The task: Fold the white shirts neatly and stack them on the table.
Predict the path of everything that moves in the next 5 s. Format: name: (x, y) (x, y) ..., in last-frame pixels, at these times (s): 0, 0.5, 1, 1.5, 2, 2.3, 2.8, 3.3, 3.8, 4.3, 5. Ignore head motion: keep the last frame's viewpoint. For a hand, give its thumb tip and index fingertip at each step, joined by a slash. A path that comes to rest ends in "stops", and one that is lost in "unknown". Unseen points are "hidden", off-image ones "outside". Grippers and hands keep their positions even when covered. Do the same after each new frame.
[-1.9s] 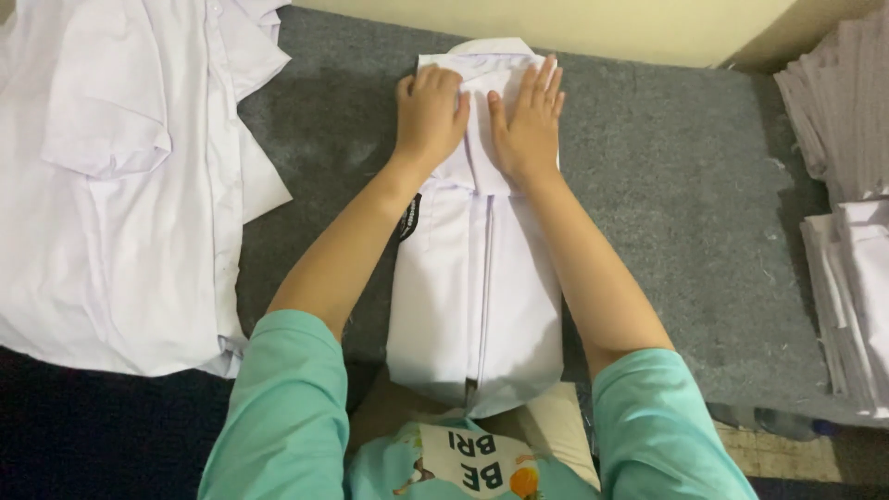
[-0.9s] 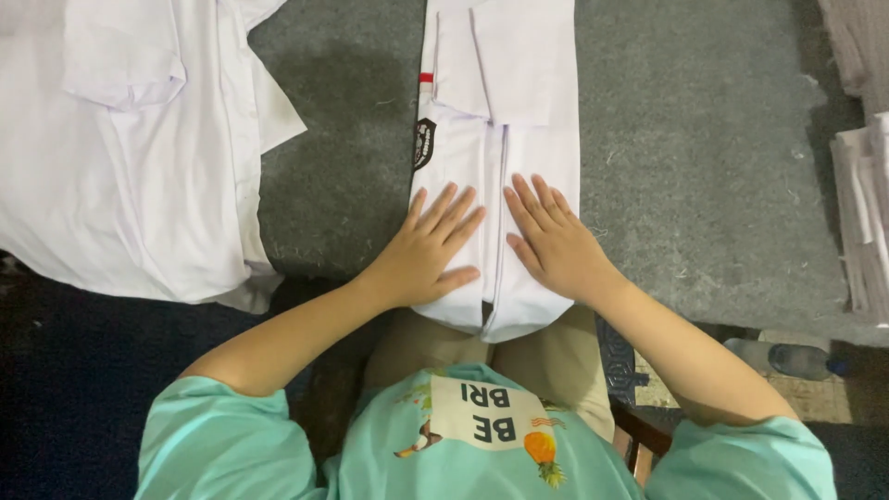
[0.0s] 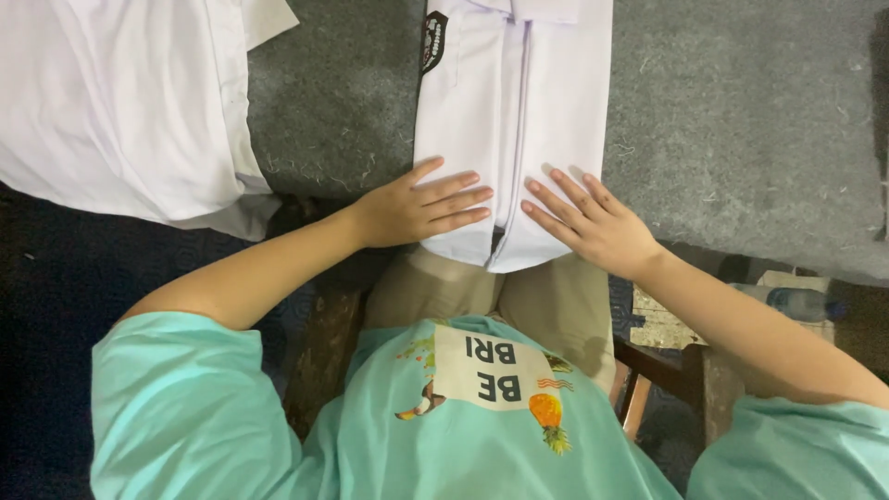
white collared shirt with red flag patch: (513, 97) (515, 119) (516, 84) (519, 81) (517, 80) (515, 76) (517, 79) (519, 82) (517, 69) stops
left hand: (460, 219)/(492, 211) (447, 255)/(486, 239) (448, 158)/(455, 165) (466, 148)/(474, 141) (473, 113)/(475, 99) (443, 105)/(407, 46) (419, 192)/(410, 140) (477, 154)/(474, 103) (523, 151)/(513, 88) (449, 88)/(428, 39) (431, 60)/(431, 49)
right hand: (557, 221)/(520, 203) (549, 240)/(513, 225) (556, 196)/(535, 176) (566, 175)/(551, 143) (570, 120)/(560, 102) (585, 119)/(587, 102) (601, 202)/(614, 168) (581, 153)/(606, 115) (539, 132)/(561, 88) (616, 111)/(632, 86) (607, 69)/(601, 78)

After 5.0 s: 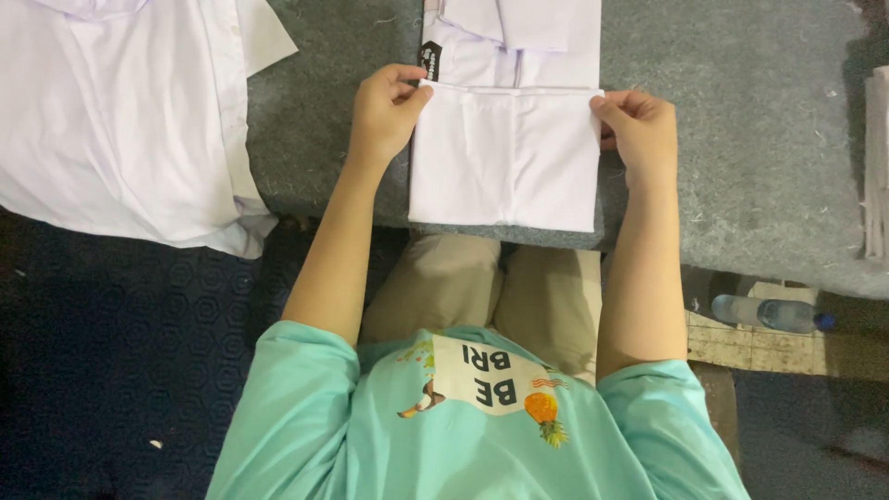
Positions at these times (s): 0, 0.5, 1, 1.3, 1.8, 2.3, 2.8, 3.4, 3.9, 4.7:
white collared shirt with red flag patch: (510, 94) (510, 95) (507, 95) (508, 92) (507, 95) (505, 93) (510, 94) (511, 97) (513, 95) (512, 120)
left hand: (427, 87)/(427, 77) (434, 85)/(432, 67) (441, 92)/(444, 65) (421, 96)/(412, 79) (503, 143)/(500, 119) (528, 155)/(503, 130) (507, 142)/(494, 149) (520, 151)/(512, 102) (440, 226)/(454, 199) (409, 229)/(431, 204)
right hand: (598, 97)/(592, 105) (591, 94)/(576, 89) (585, 85)/(578, 76) (613, 101)/(611, 103) (595, 97)/(595, 95) (558, 133)/(570, 106) (520, 167)/(526, 124) (525, 166)/(527, 126) (574, 239)/(568, 208) (584, 247)/(567, 227)

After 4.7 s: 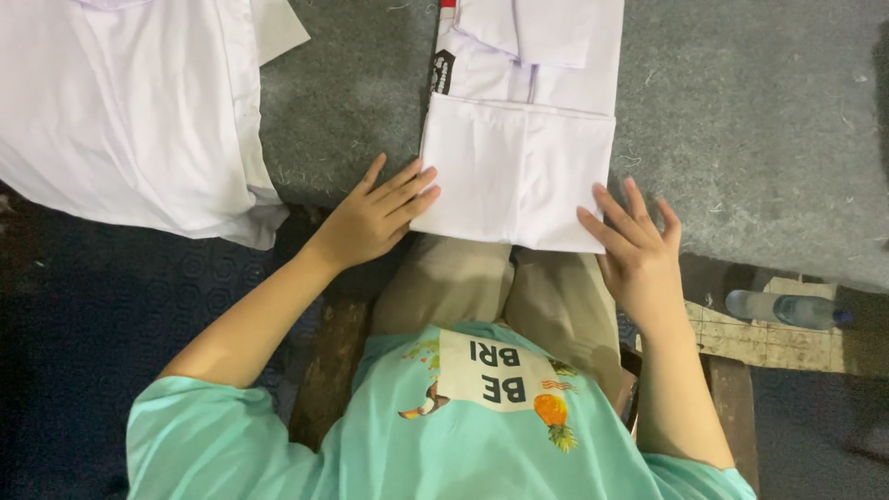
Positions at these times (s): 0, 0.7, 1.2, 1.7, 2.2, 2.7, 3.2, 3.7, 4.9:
white collared shirt with red flag patch: (524, 108) (522, 127) (535, 165) (558, 69) (535, 36) (532, 48) (530, 49) (527, 61) (531, 52)
left hand: (419, 219)/(441, 194) (420, 166)/(451, 148) (438, 217)/(444, 201) (451, 33)/(460, 24) (448, 13)/(425, 18) outside outside outside outside
right hand: (596, 238)/(579, 218) (593, 208)/(589, 160) (626, 228)/(616, 219) (650, 47)/(646, 67) (617, 32)/(608, 63) (653, 90)/(637, 113) (619, 119)/(614, 137) (613, 137)/(614, 129) (523, 136)/(534, 90)

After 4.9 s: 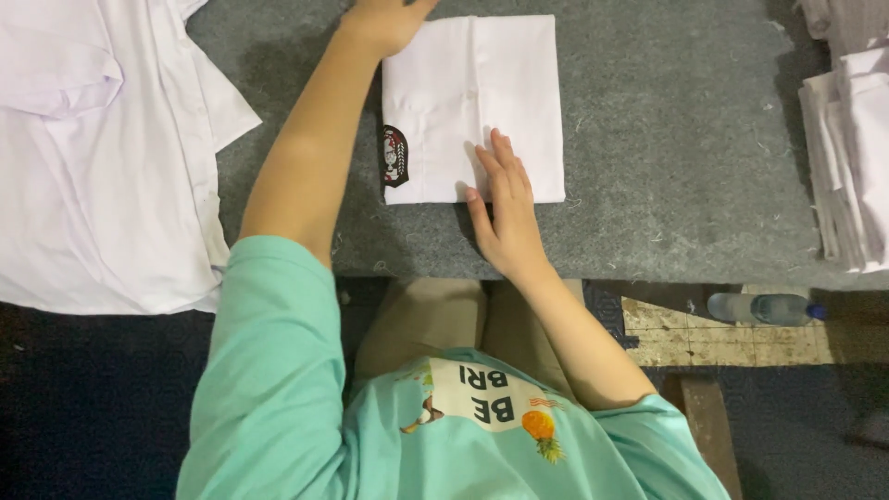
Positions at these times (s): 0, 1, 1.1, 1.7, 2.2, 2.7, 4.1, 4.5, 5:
white collared shirt with red flag patch: (472, 110) (384, 85) (348, 72) (480, 122) (489, 129) (494, 143) (498, 147) (501, 147) (497, 135)
left hand: outside (375, 45)/(346, 61) (396, 52)/(375, 58) (495, 151)/(469, 120) (426, 189)/(407, 181) (416, 232)/(410, 228) (462, 58)/(443, 68) (453, 58)/(439, 63) (431, 57)/(428, 63)
right hand: (470, 191)/(474, 148) (463, 108)/(468, 59) (476, 111)/(470, 68) (600, 160)/(598, 161) (574, 202)/(579, 210) (583, 225)/(584, 230) (527, 44)/(543, 65) (542, 44)/(550, 66) (561, 63)/(568, 69)

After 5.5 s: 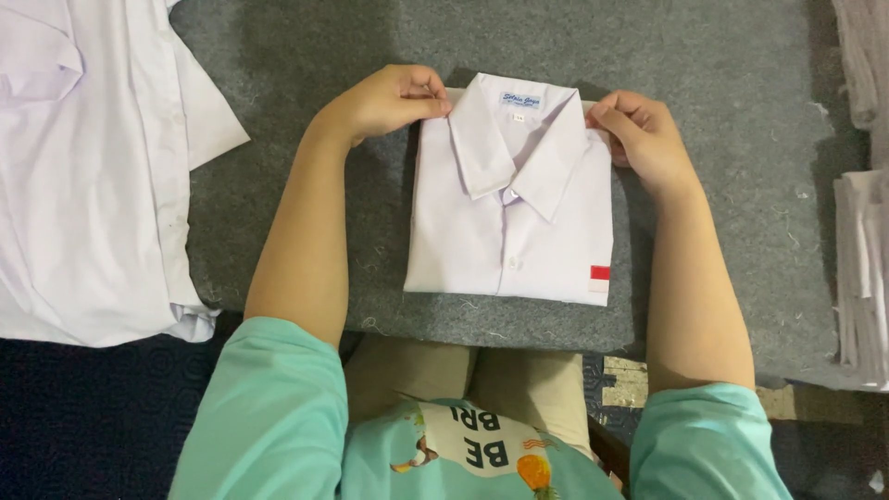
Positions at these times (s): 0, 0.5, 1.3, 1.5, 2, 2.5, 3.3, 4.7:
left hand: (449, 107)/(447, 113) (434, 100)/(417, 118) (430, 154)/(433, 154) (430, 133)/(434, 139) (434, 119)/(434, 127) (438, 100)/(429, 108) (445, 132)/(437, 122) (434, 149)/(420, 166)
right hand: (596, 109)/(595, 130) (621, 102)/(622, 131) (608, 154)/(611, 152) (610, 148)/(608, 149) (613, 140)/(602, 139) (613, 134)/(623, 134) (591, 118)/(598, 139) (614, 161)/(612, 174)

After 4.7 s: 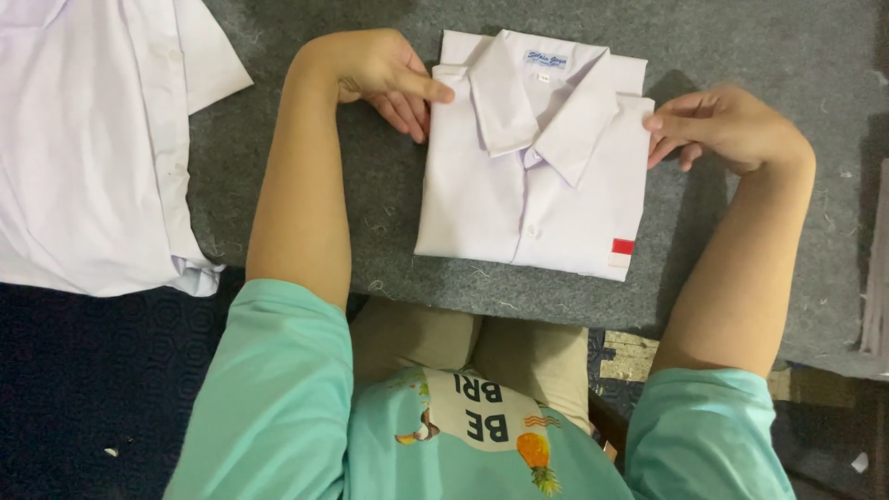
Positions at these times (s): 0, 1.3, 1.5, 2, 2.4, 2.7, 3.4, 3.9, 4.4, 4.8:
white collared shirt with red flag patch: (536, 157) (526, 172) (527, 171) (527, 175) (526, 172) (531, 174) (536, 168) stops
left hand: (452, 100)/(435, 119) (407, 259)/(403, 251) (413, 261)/(407, 253) (409, 256)/(402, 253) (409, 260)/(404, 253) (409, 257)/(405, 254) (587, 255)/(586, 197) (447, 193)/(425, 156) (532, 166)/(508, 96) (546, 168)/(520, 97)
right hand: (645, 123)/(642, 138) (619, 277)/(624, 267) (617, 282)/(618, 274) (622, 278)/(617, 272) (613, 279)/(609, 277) (609, 276)/(605, 279) (599, 259)/(637, 206) (635, 249)/(638, 217) (579, 180)/(657, 123) (571, 156)/(605, 115)

